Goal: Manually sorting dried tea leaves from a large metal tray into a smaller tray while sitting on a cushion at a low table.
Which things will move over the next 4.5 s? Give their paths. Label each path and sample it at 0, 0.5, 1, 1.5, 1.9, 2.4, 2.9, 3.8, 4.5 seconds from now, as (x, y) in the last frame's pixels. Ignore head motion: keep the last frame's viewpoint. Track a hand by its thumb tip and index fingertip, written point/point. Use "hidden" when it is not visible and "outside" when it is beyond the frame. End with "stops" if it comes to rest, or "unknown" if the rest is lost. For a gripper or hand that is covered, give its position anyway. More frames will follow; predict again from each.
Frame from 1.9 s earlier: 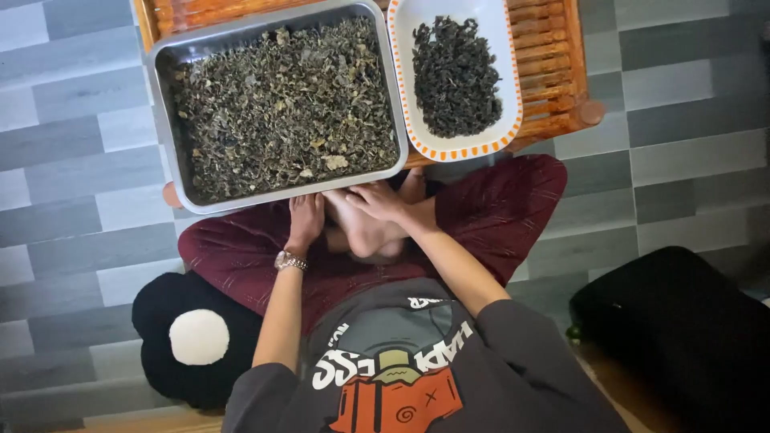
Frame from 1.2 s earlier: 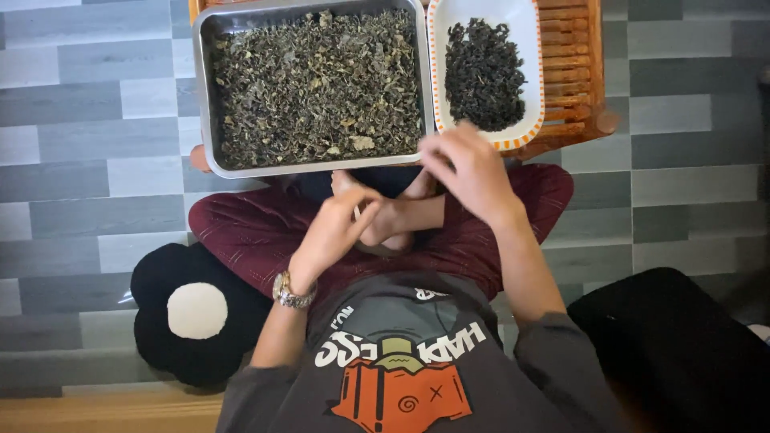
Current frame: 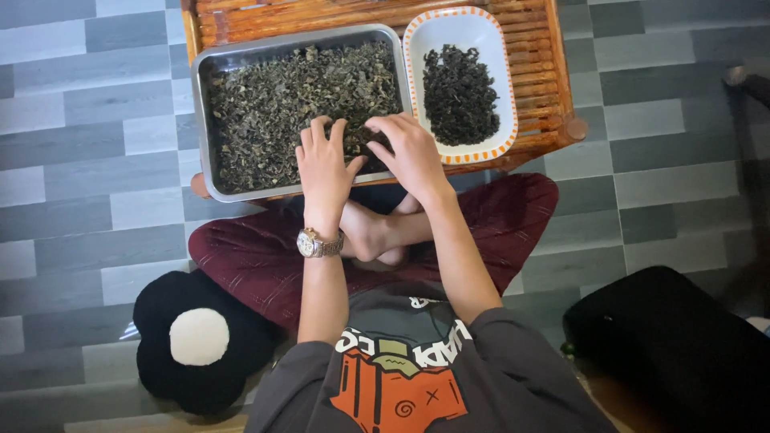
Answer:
dried tea leaf: hidden hidden hidden hidden hidden hidden hidden (347, 142) (409, 124)
left hand: (361, 158)/(342, 126) (339, 147)/(336, 125) (316, 163)/(291, 129) (299, 154)/(288, 125) (291, 160)/(283, 138) (314, 146)/(305, 134) (307, 133)/(303, 135) (346, 146)/(349, 140) (384, 146)/(387, 139)
right hand: (369, 142)/(366, 126) (368, 142)/(367, 130) (337, 145)/(326, 108) (335, 149)/(313, 118) (339, 142)/(323, 110) (342, 141)/(337, 131) (354, 145)/(350, 137) (353, 144)/(347, 138) (412, 125)/(410, 120)

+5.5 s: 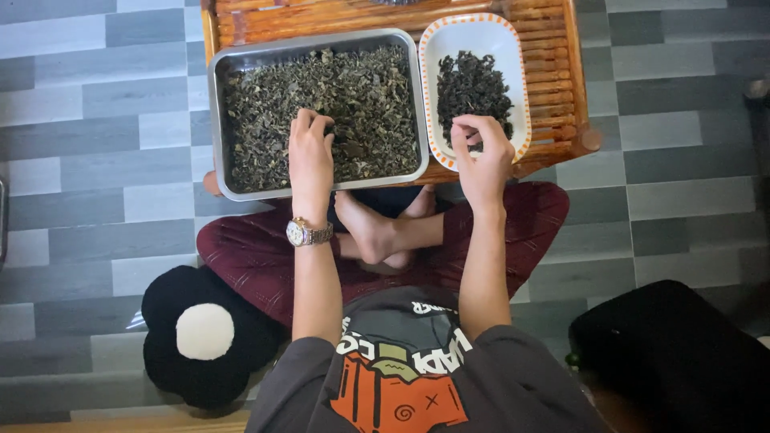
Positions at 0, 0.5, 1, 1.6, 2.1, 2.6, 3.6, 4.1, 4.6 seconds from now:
dried tea leaf: hidden hidden (349, 137) (369, 138) (375, 141) (378, 138) (387, 138) (392, 142) hidden
left hand: (329, 132)/(331, 127) (329, 129)/(328, 131) (349, 137)/(346, 132) (363, 137)/(369, 130) (369, 138)/(369, 131) (372, 139)/(375, 127) (378, 140)/(384, 128) (384, 145)/(392, 138) (355, 157)/(363, 147)
right hand: (459, 126)/(457, 121) (451, 129)/(449, 126) (417, 140)/(417, 137) (376, 140)/(370, 135) (377, 144)/(376, 139) (384, 140)/(380, 136) (395, 141)/(391, 137) (420, 139)/(413, 136) (491, 111)/(507, 123)

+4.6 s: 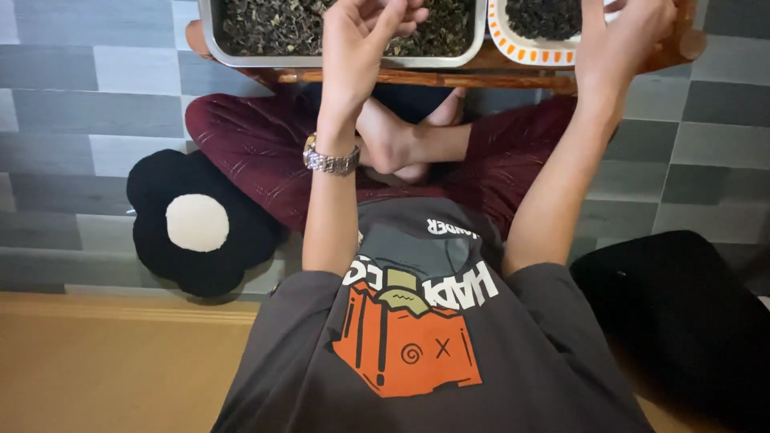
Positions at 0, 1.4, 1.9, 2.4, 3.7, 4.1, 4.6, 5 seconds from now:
dried tea leaf: hidden outside outside outside (452, 12) hidden hidden hidden
left hand: (402, 3)/outside outside outside (416, 4)/outside (450, 38)/(468, 0) (450, 8)/outside outside outside
right hand: outside (407, 97)/(412, 97) (534, 8)/(536, 12) outside (450, 20)/(455, 15) outside outside outside

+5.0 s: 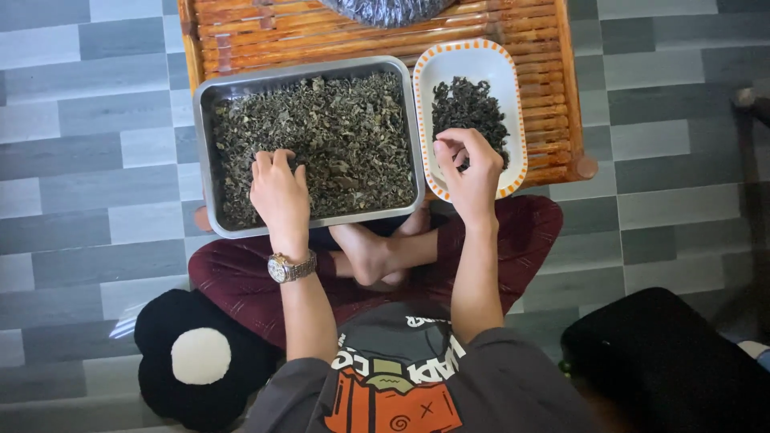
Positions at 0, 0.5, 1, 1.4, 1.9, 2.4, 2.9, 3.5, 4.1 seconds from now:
dried tea leaf: hidden hidden (336, 160) (356, 166) (364, 165) (362, 166) (373, 169) (426, 163) hidden
left hand: (303, 170)/(291, 162) (301, 171)/(297, 166) (334, 164)/(332, 154) (358, 167)/(357, 159) (367, 168)/(364, 163) (360, 169)/(361, 162) (368, 173)/(370, 167) (427, 168)/(423, 164) (416, 166)/(408, 165)
right hand: (439, 139)/(440, 138) (418, 136)/(419, 134) (369, 161)/(365, 152) (360, 169)/(354, 162) (369, 163)/(364, 163) (366, 163)/(364, 163) (405, 160)/(407, 154) (492, 144)/(499, 139) (483, 139)/(480, 140)

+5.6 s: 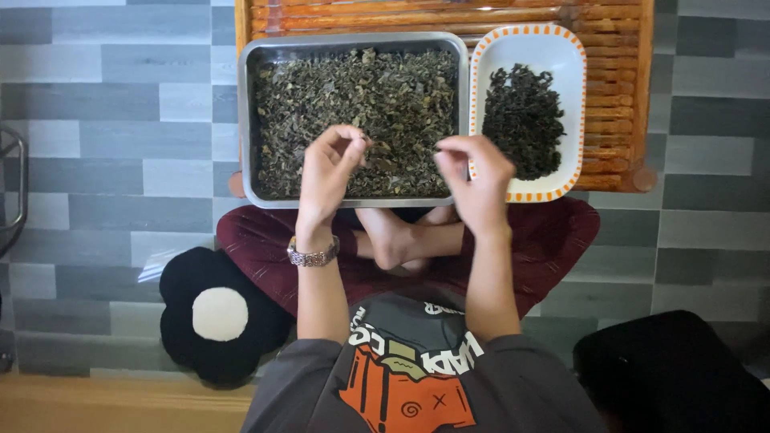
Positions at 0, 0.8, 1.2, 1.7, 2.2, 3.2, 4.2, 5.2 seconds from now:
dried tea leaf: (367, 141) (407, 148) (418, 149) (418, 153) hidden hidden hidden hidden
left hand: (359, 140)/(364, 139) (404, 152)/(402, 147) (418, 158)/(412, 153) (418, 167)/(419, 149) (407, 158)/(405, 149) (345, 134)/(334, 110) (321, 150)/(318, 149) (357, 153)/(357, 148)
right hand: (439, 149)/(439, 146) (411, 150)/(410, 141) (417, 153)/(418, 143) (424, 155)/(425, 147) (474, 142)/(476, 137) (513, 130)/(510, 128) (500, 136)/(498, 133) (460, 143)/(459, 142)

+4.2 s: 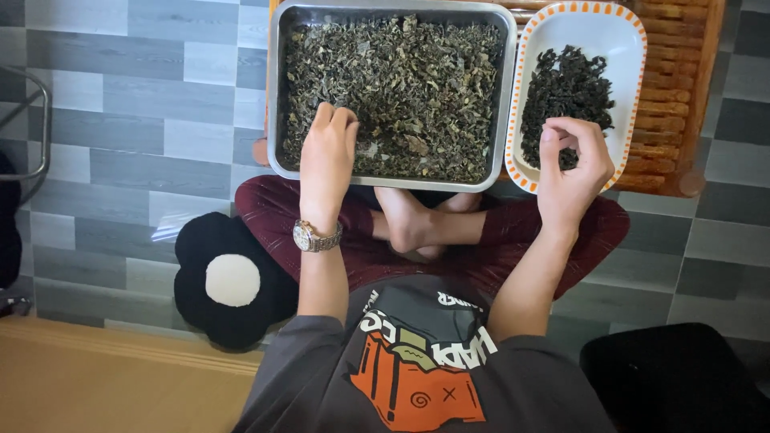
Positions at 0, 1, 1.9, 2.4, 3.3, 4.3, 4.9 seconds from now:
dried tea leaf: hidden (394, 127) (441, 133) (442, 137) (450, 133) hidden hidden
left hand: (356, 126)/(353, 124) (396, 132)/(396, 127) (431, 140)/(438, 126) (437, 141)/(441, 123) (444, 141)/(440, 125) (434, 166)/(434, 162) (433, 168)/(428, 159)
right hand: (551, 126)/(549, 123) (508, 130)/(508, 129) (454, 125)/(455, 122) (448, 142)/(451, 130) (458, 133)/(459, 129) (513, 133)/(512, 130) (508, 135)/(505, 133)

